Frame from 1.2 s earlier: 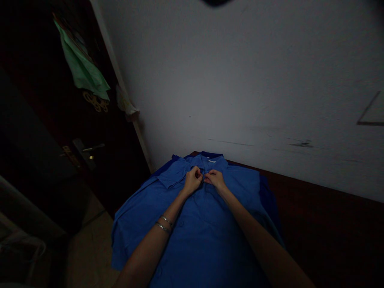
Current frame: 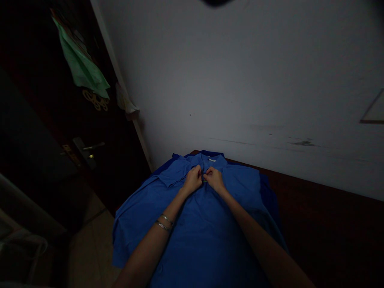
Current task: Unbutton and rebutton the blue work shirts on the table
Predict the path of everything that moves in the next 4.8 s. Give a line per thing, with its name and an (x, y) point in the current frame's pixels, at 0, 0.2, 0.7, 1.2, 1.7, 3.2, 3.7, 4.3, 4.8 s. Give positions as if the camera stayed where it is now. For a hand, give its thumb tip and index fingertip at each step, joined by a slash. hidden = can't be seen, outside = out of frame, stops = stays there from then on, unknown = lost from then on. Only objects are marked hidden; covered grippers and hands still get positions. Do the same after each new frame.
blue work shirt with neon stripe: (201, 211) (201, 211) (201, 211) (203, 216) (203, 222) stops
left hand: (199, 177)/(201, 175) (199, 175)/(198, 173) (192, 169)/(187, 168) (202, 184)/(197, 180) (192, 192)/(189, 197) (193, 184)/(193, 184) (192, 187)/(192, 186) (193, 188)/(193, 187) (194, 198)/(191, 194)
right hand: (206, 176)/(206, 175) (206, 175)/(207, 173) (210, 169)/(212, 169) (207, 170)/(210, 171) (202, 183)/(202, 187) (195, 189)/(195, 186) (196, 194)/(195, 191) (193, 193)/(194, 191) (196, 193)/(198, 192)

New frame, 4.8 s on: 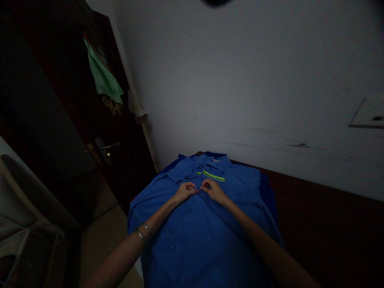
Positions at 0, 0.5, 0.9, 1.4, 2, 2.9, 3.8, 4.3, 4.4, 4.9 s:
left hand: (199, 191)/(196, 189) (197, 190)/(196, 187) (199, 183)/(199, 185) (197, 184)/(195, 185) (200, 182)/(196, 187) (197, 182)/(195, 188) (202, 183)/(202, 188) (202, 207)/(209, 200) (202, 213)/(209, 206) (185, 211)/(189, 209)

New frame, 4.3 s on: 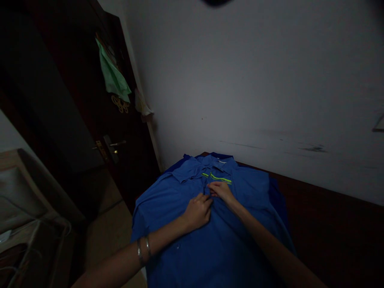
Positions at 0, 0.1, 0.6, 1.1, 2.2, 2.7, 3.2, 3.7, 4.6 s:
blue work shirt with neon stripe: (215, 213) (215, 213) (214, 217) (215, 225) stops
left hand: (209, 209)/(215, 202) (209, 214)/(215, 208) (191, 212)/(195, 209) (193, 213)/(196, 214) (194, 203)/(197, 200) (196, 202)/(198, 199) (196, 214)/(195, 212) (196, 217)/(192, 217) (193, 224)/(198, 222)
right hand: (208, 185)/(208, 188) (209, 186)/(209, 188) (210, 182)/(211, 186) (201, 214)/(196, 213) (196, 208)/(195, 207) (196, 208)/(198, 207) (197, 211)/(199, 211) (197, 210)/(198, 210) (196, 211)/(196, 212)

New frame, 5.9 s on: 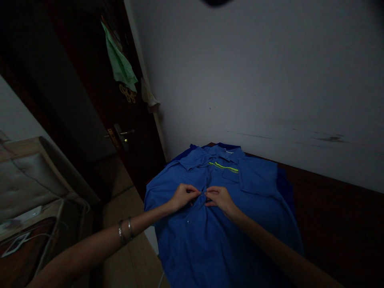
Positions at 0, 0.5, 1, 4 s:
blue work shirt with neon stripe: (223, 209) (222, 211) (222, 214) (231, 187)
left hand: (201, 193)/(200, 196) (194, 203)/(191, 212) (191, 218)/(189, 220) unknown
right hand: (205, 194)/(206, 192) (207, 191)/(208, 192) (211, 196)/(210, 185) (257, 143)/(253, 140)

